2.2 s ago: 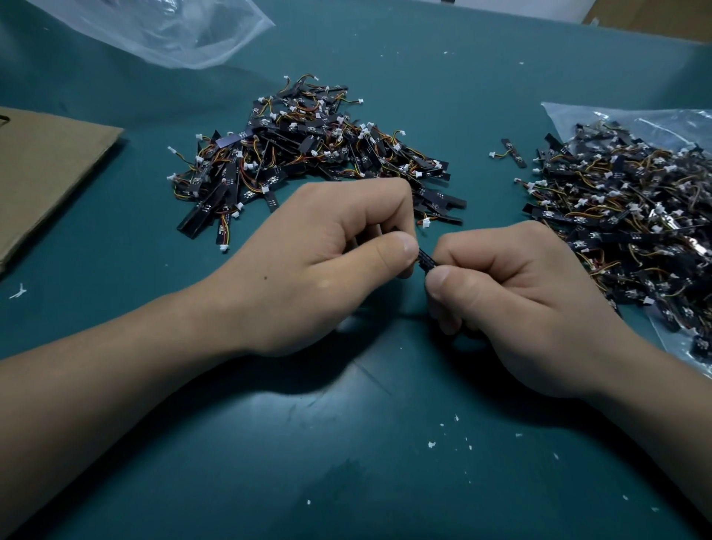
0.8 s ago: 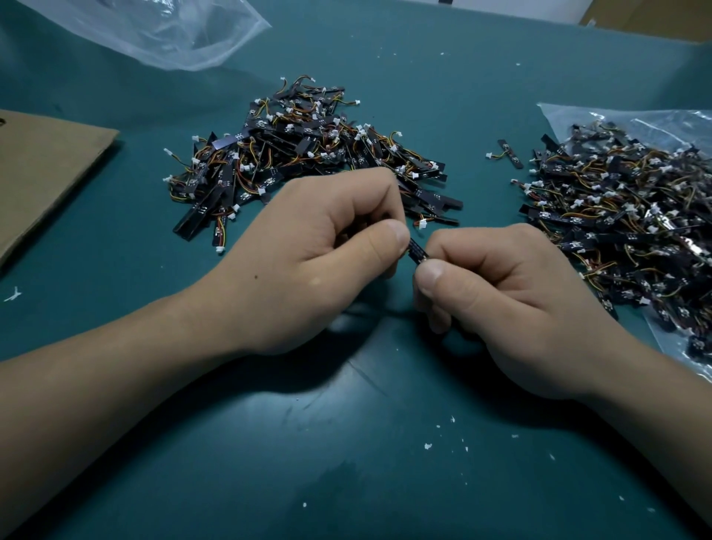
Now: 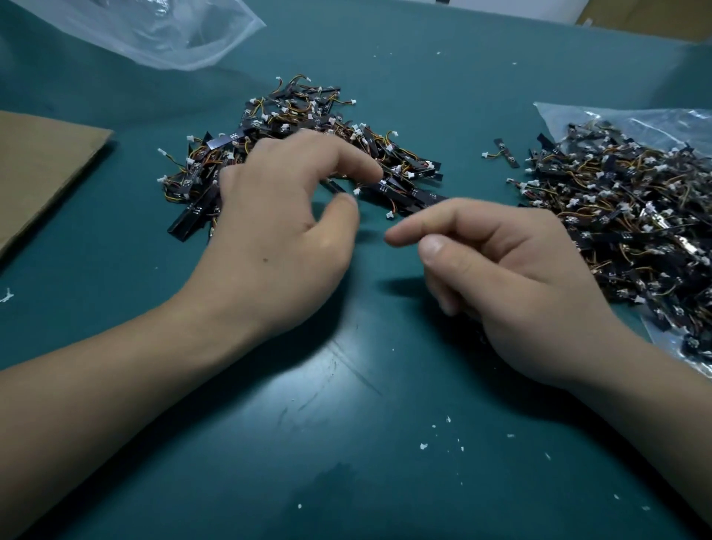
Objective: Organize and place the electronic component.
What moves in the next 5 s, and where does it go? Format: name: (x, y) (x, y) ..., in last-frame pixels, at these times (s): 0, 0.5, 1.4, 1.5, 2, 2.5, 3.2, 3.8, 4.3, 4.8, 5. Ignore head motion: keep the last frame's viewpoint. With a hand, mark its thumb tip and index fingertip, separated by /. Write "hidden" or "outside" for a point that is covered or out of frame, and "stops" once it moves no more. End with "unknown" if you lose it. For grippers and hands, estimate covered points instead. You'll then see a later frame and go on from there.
black circuit strip with wire connector: hidden (378, 213) (421, 233) (419, 233) (420, 216) (419, 220) (416, 234) (416, 237) (418, 243) (417, 253) (417, 254)
left hand: (347, 193)/(382, 173) (369, 213)/(382, 212) (407, 219)/(405, 235) (407, 219)/(395, 243) (408, 224)/(401, 244) (423, 248)/(411, 241) (404, 225)/(400, 250) (397, 224)/(396, 254) (399, 229)/(399, 262) (398, 236)/(397, 267) (399, 237)/(397, 269)
right hand: (424, 242)/(393, 243) (420, 243)/(405, 236) (412, 244)/(417, 268) (409, 245)/(413, 267) (438, 221)/(424, 260) (436, 223)/(428, 273) (425, 234)/(421, 284) (424, 244)/(416, 289) (427, 249)/(432, 299) (426, 261)/(437, 310) (425, 263)/(434, 313)

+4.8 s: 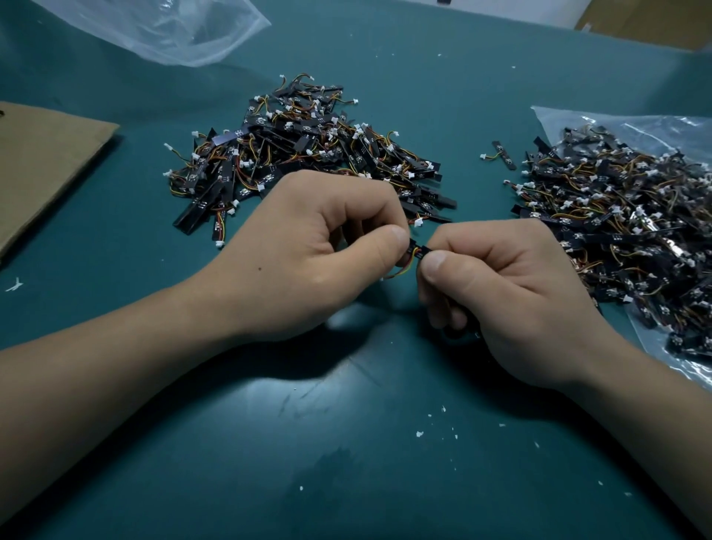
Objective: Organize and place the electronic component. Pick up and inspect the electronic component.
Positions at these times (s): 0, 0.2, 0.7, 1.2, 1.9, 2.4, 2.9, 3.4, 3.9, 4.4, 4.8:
black circuit strip with wire connector: (416, 249) (416, 250) (419, 245) (405, 269) (403, 276) (402, 285) (399, 288) (400, 287) (401, 285) (397, 274) hidden
left hand: (398, 233)/(396, 263) (399, 234)/(396, 265) (397, 231)/(398, 258) (380, 270)/(365, 280) (383, 274)/(375, 283) (400, 285)/(387, 281) (397, 283)/(383, 280) (400, 282)/(385, 280) (384, 274)/(380, 278) (376, 258)/(366, 271) (341, 184)/(352, 230)
right hand: (425, 258)/(434, 304) (424, 260)/(431, 307) (428, 261)/(425, 297) (428, 280)/(437, 314) (419, 289)/(426, 316) (419, 295)/(431, 321) (410, 291)/(428, 322) (412, 293)/(426, 320) (412, 289)/(430, 321) (414, 293)/(442, 335) (449, 215)/(421, 197)

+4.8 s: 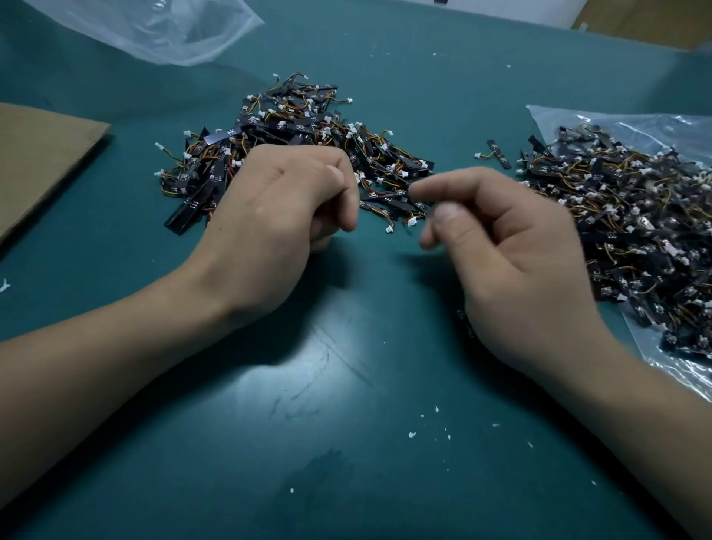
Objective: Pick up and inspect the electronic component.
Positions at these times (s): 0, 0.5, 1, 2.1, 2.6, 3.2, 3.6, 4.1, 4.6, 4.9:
black circuit strip with wire connector: hidden hidden (418, 224) (413, 218) (408, 224) (407, 240) (409, 241) (409, 244) (410, 254) (407, 263)
left hand: (331, 182)/(343, 228) (332, 207)/(349, 233) (380, 211)/(397, 195) (393, 218)/(379, 242) (396, 224)/(398, 260) (402, 226)/(390, 272) (403, 233)/(391, 277) (392, 249)/(394, 278) (389, 257)/(378, 286) (384, 273)/(379, 295)
right hand: (441, 213)/(412, 195) (386, 265)/(377, 230) (418, 232)/(415, 223) (400, 238)/(408, 240) (420, 229)/(415, 266) (410, 240)/(407, 283) (415, 240)/(409, 282) (419, 255)/(410, 287) (421, 267)/(411, 297) (427, 274)/(419, 305)

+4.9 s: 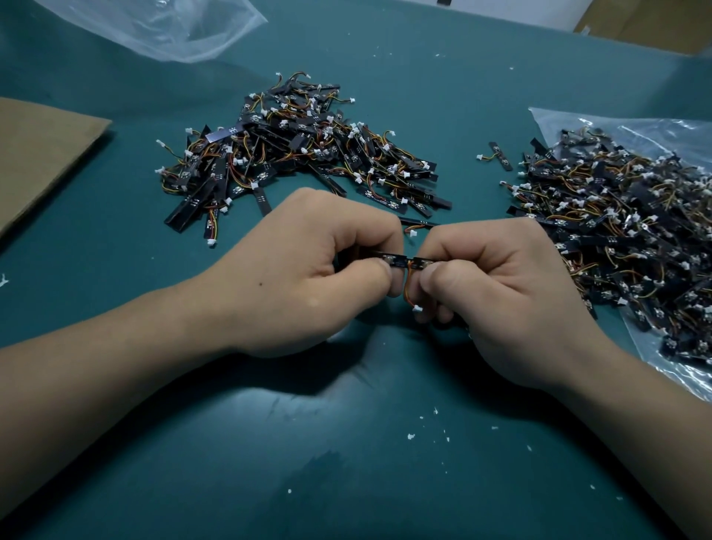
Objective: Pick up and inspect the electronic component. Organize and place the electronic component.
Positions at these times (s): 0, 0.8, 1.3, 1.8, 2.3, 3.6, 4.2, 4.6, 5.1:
left hand: (385, 272)/(380, 294) (378, 280)/(379, 311) (382, 273)/(371, 301) (379, 272)/(358, 294) (387, 255)/(395, 294) (352, 190)/(377, 191) (369, 185)/(386, 177) (399, 225)/(399, 236) (398, 228)/(387, 240)
right hand: (429, 274)/(420, 305) (422, 283)/(415, 310) (418, 274)/(418, 308) (418, 274)/(426, 308) (419, 251)/(415, 297) (436, 225)/(426, 204) (446, 226)/(430, 210) (421, 235)/(418, 220) (421, 227)/(418, 260)

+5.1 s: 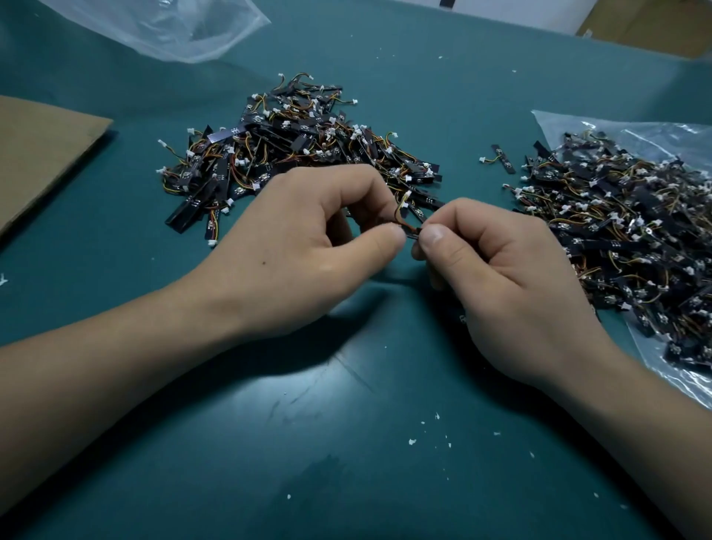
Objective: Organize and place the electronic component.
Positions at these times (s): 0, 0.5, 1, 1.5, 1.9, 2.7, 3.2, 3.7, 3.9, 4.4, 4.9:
black circuit strip with wire connector: (412, 233) (407, 237) (411, 232) (412, 240) (413, 241) (410, 249) (578, 110) hidden hidden hidden hidden
black circuit strip with wire connector: (377, 219) (377, 219) (377, 219) (377, 219) (377, 219) (377, 219) (377, 219) (379, 224) (404, 224) (421, 222) (406, 246)
left hand: (400, 231)/(389, 243) (396, 217)/(391, 250) (395, 224)/(387, 252) (395, 232)/(388, 256) (394, 228)/(391, 252) (392, 234)/(384, 258) (345, 188)/(367, 169) (365, 209)/(368, 212) (391, 213)/(397, 209) (400, 234)/(384, 249) (387, 246)/(362, 263)
right hand: (424, 231)/(420, 264) (419, 237)/(415, 268) (425, 233)/(419, 260) (426, 241)/(426, 271) (429, 242)/(428, 271) (424, 252)/(439, 289) (499, 187)/(467, 196) (414, 239)/(404, 217) (421, 222)/(418, 254) (416, 232)/(409, 253) (424, 239)/(422, 271)

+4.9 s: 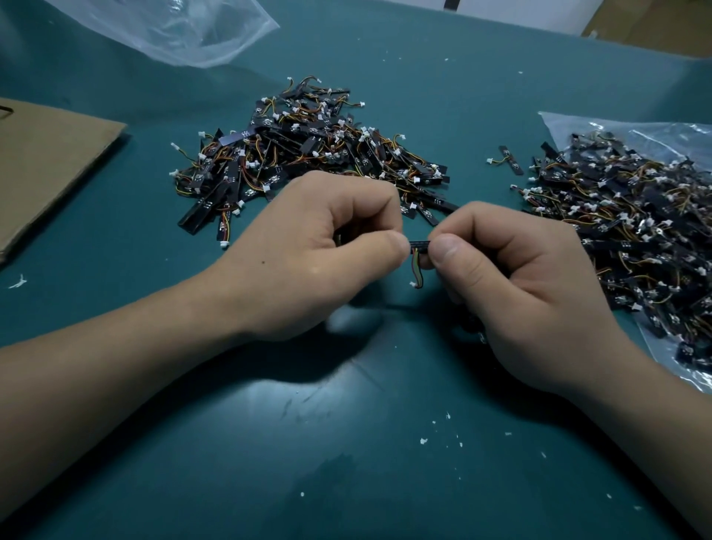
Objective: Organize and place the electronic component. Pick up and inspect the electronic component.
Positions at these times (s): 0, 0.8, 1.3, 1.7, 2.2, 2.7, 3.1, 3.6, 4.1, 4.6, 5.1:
black circuit strip with wire connector: (418, 246) (428, 237) (423, 252) (426, 244) (418, 249) (693, 77) hidden hidden hidden hidden hidden
black circuit strip with wire connector: hidden hidden hidden hidden hidden (394, 204) (398, 210) (399, 261) (417, 242) (431, 240) (430, 240)
left hand: (397, 246)/(372, 263) (405, 229)/(390, 251) (402, 241)/(375, 261) (406, 230)/(392, 254) (405, 231)/(392, 254) (366, 187)/(384, 179) (369, 201)/(390, 202) (395, 241)/(398, 250) (403, 229)/(418, 215) (412, 226)/(406, 255) (406, 234)/(404, 262)
right hand: (434, 240)/(432, 271) (445, 230)/(444, 266) (439, 244)/(442, 280) (443, 245)/(442, 279) (426, 257)/(448, 298) (497, 190)/(481, 168) (393, 273)/(390, 231) (416, 258)/(412, 264) (430, 241)/(447, 281) (444, 240)/(459, 283) (435, 239)/(444, 287)

